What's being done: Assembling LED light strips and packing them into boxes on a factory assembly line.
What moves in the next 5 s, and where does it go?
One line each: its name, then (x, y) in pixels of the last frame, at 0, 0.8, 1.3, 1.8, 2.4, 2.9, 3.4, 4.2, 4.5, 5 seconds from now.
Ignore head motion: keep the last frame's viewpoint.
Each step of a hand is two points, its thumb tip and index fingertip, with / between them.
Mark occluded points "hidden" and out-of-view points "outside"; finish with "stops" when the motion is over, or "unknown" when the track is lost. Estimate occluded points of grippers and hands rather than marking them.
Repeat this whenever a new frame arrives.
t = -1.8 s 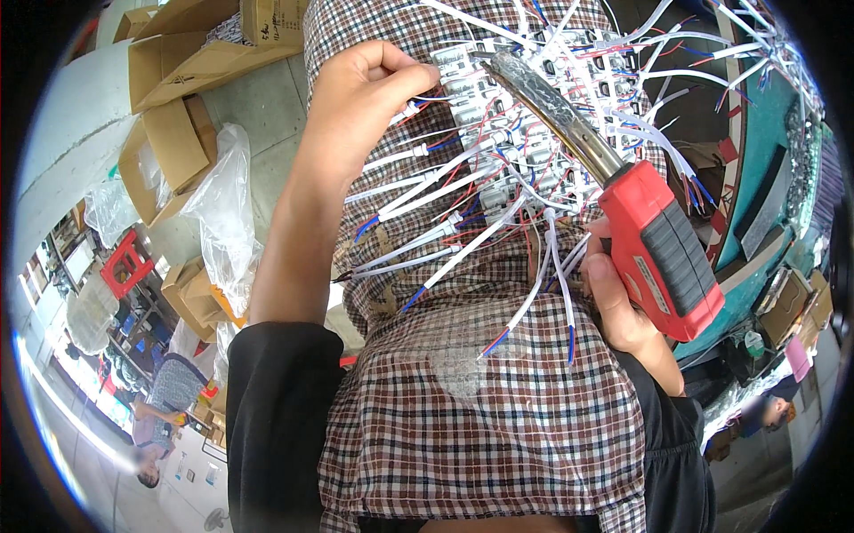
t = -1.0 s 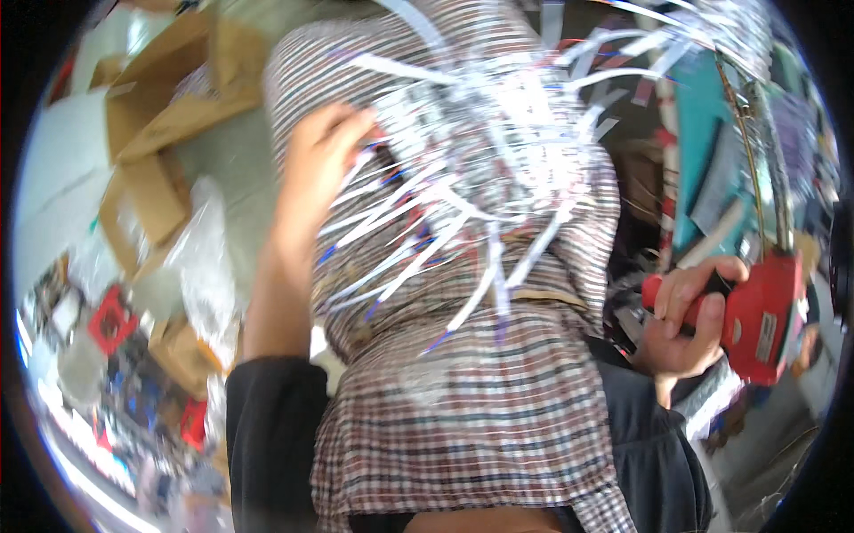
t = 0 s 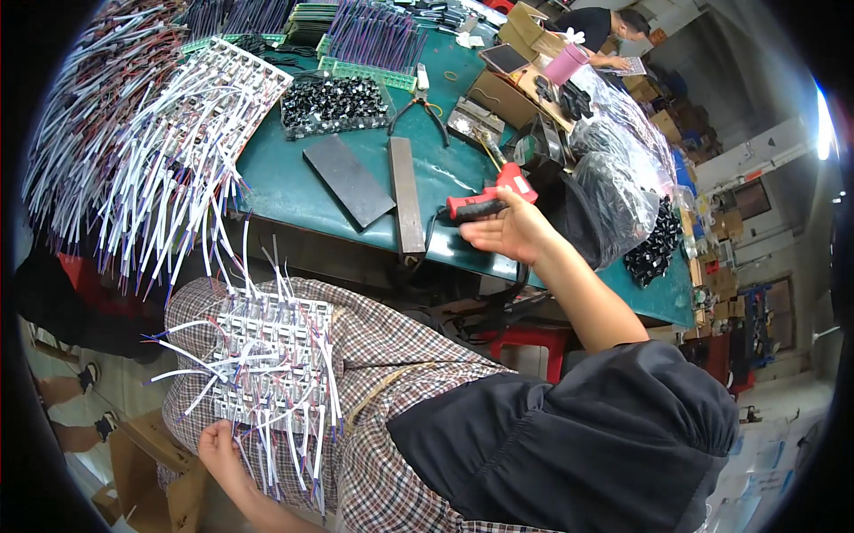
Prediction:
red soldering gun: (504, 188) (488, 203) stops
panel of LED modules with white wires: (274, 362) (285, 355) (263, 383) (265, 380) (265, 382) (259, 386) (262, 383) (262, 382) (264, 384) (268, 377)
left hand: (221, 421)/(224, 426) (236, 423)/(238, 425) (227, 433)/(237, 434) (179, 474)/(188, 450) (244, 433)/(244, 429) (217, 446)/(232, 432) (241, 442)/(242, 433) (278, 448)/(269, 432) (257, 448)/(260, 438) (287, 444)/(287, 441)
right hand: (491, 189)/(475, 212) (256, 393)/(229, 375) (249, 429)/(230, 421) (226, 409)/(224, 404) (240, 413)/(228, 401) (249, 416)/(239, 408) (239, 410)/(234, 402) (279, 419)/(258, 417) (263, 415)/(259, 407) (260, 411)/(256, 399)

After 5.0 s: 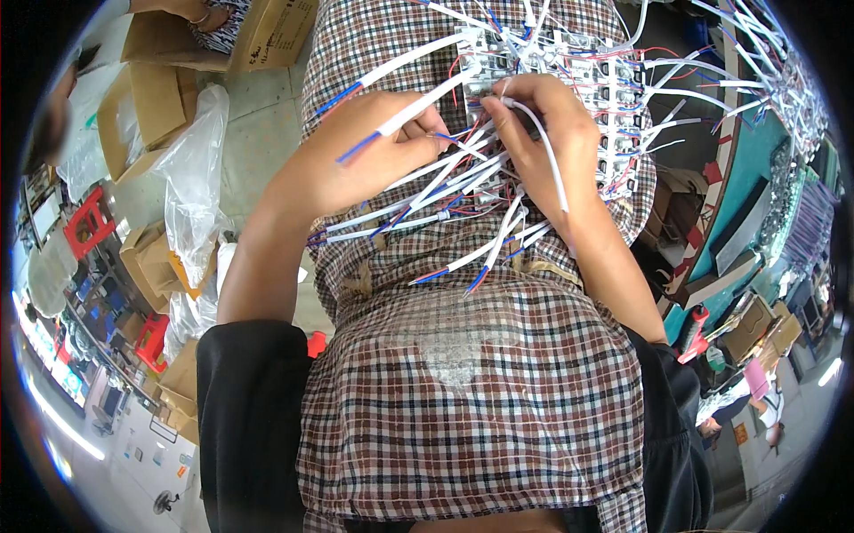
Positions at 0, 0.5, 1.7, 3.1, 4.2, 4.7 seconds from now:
left hand: (436, 147)/(433, 141) (465, 177)/(474, 161) (474, 187)/(483, 158) (454, 197)/(444, 184) (458, 190)/(455, 180) (462, 204)/(455, 193)
right hand: (487, 103)/(507, 98) (498, 162)/(508, 123) (492, 150)/(504, 128) (496, 184)/(508, 154) (508, 169)/(515, 137) (512, 172)/(518, 145)

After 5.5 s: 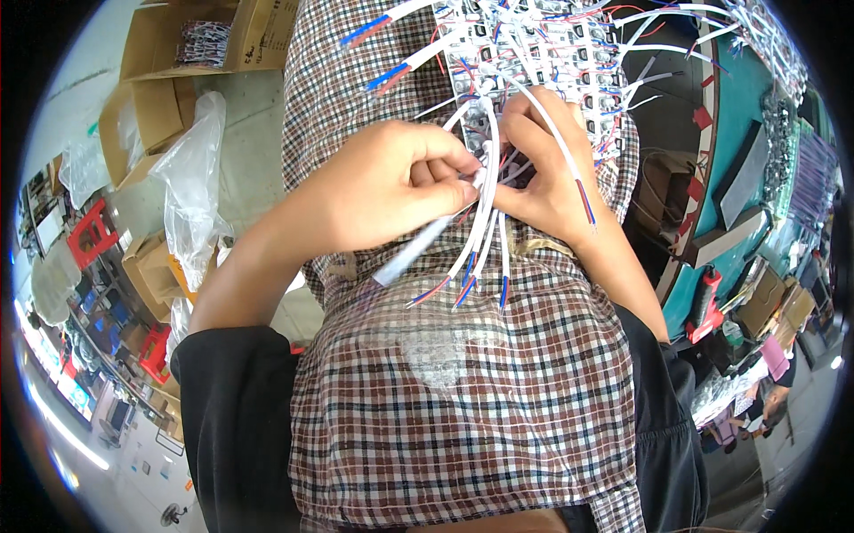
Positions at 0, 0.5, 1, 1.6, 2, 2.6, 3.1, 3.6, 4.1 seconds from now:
panel of LED modules with white wires: (534, 88) (533, 79) (534, 79) (532, 65) (536, 62) (535, 61) (530, 47) (555, 39) (529, 34)
left hand: (465, 193)/(471, 175) (436, 183)/(435, 167) (446, 186)/(438, 175) (455, 146)/(451, 160) (432, 126)/(432, 140) (436, 121)/(434, 133) (387, 61)/(395, 69) (393, 75)/(413, 47) (466, 95)/(476, 43)
right hand: (480, 180)/(503, 151) (489, 149)/(501, 136) (495, 140)/(509, 129) (485, 176)/(484, 143) (504, 148)/(516, 137) (520, 139)/(531, 126) (451, 152)/(457, 114) (641, 114)/(637, 103) (556, 104)/(543, 51)

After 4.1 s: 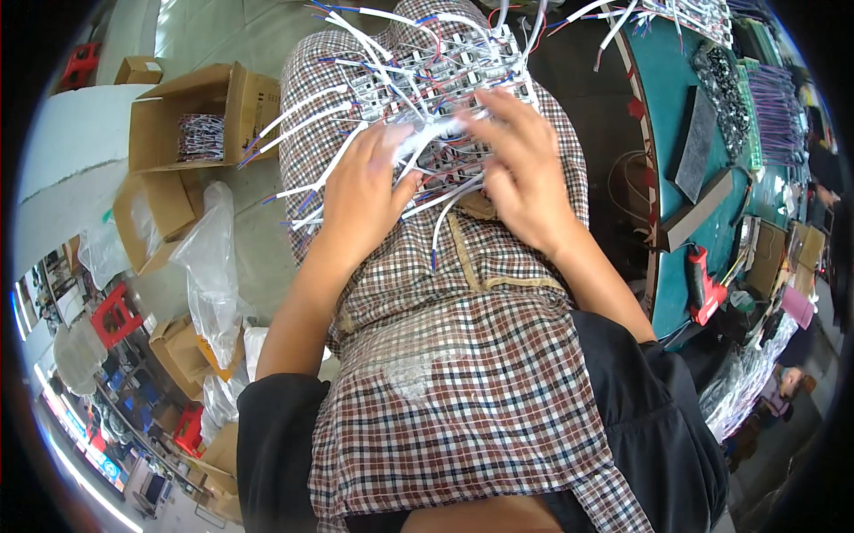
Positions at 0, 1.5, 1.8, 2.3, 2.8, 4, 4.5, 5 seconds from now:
panel of LED modules with white wires: (447, 113) (348, 33) (332, 79) (335, 63) (368, 92) (366, 117) (362, 119) (370, 112)
left hand: (420, 178)/(414, 128) (347, 86)/(351, 45) (326, 142)/(317, 101) (291, 173)/(283, 162) (181, 256)/(177, 238) (357, 146)/(303, 122) (333, 164)/(290, 145) (389, 133)/(358, 83)
right hand: (498, 161)/(470, 118) (477, 76)/(482, 31) (424, 114)/(420, 77) (416, 79)/(413, 62) (456, 95)/(444, 80) (442, 107)/(436, 90) (447, 103)/(461, 75) (428, 103)/(465, 44)

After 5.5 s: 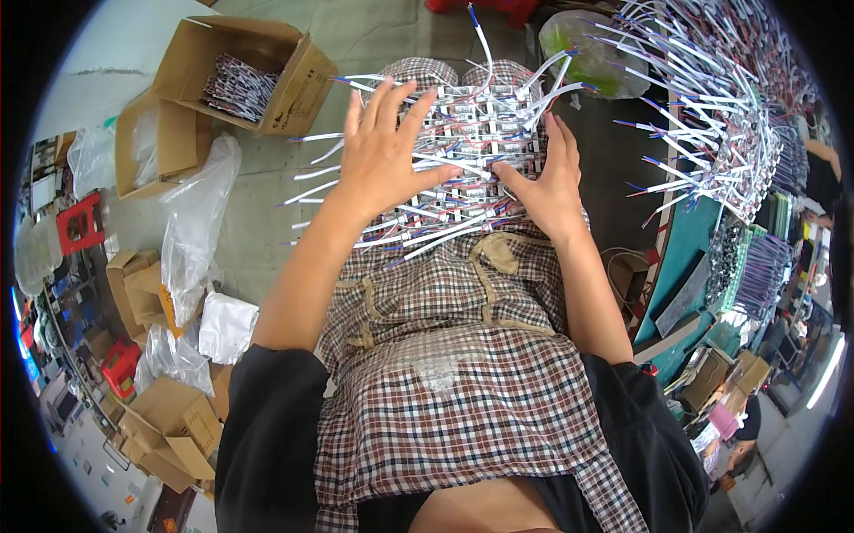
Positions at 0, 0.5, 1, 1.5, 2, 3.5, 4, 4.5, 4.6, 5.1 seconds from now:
panel of LED modules with white wires: (460, 157) (453, 152) (454, 161) (453, 165) (455, 167) (443, 167) stops
left hand: (456, 169)/(434, 96) (451, 161)/(401, 110) (473, 111)/(450, 75) (325, 101)/(312, 87) (442, 153)/(429, 104) (417, 211)/(415, 184) (388, 225)/(382, 213) (366, 168)/(343, 169) (386, 177)/(362, 165) (373, 190)/(361, 165)
right hand: (495, 165)/(552, 114) (478, 149)/(524, 85) (477, 157)/(531, 100) (474, 162)/(535, 111) (476, 167)/(529, 111) (488, 173)/(522, 110) unknown

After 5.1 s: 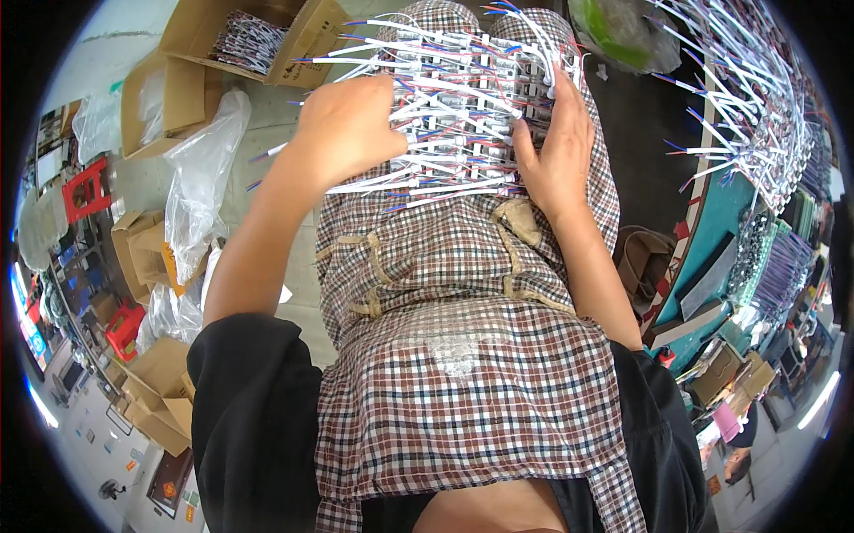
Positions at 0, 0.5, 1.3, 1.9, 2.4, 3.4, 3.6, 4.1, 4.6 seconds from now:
panel of LED modules with white wires: (464, 115) (468, 110) (465, 112) (461, 108) (475, 108) (473, 110) (479, 115) (479, 110) (482, 106)
left hand: (390, 131)/(377, 104) (382, 124)/(380, 87) (386, 128)/(383, 109) (321, 88)/(335, 76) (544, 479)/(565, 466) (546, 455)/(568, 447) (538, 432)/(560, 422) (547, 467)/(568, 464) (653, 343)/(673, 330)

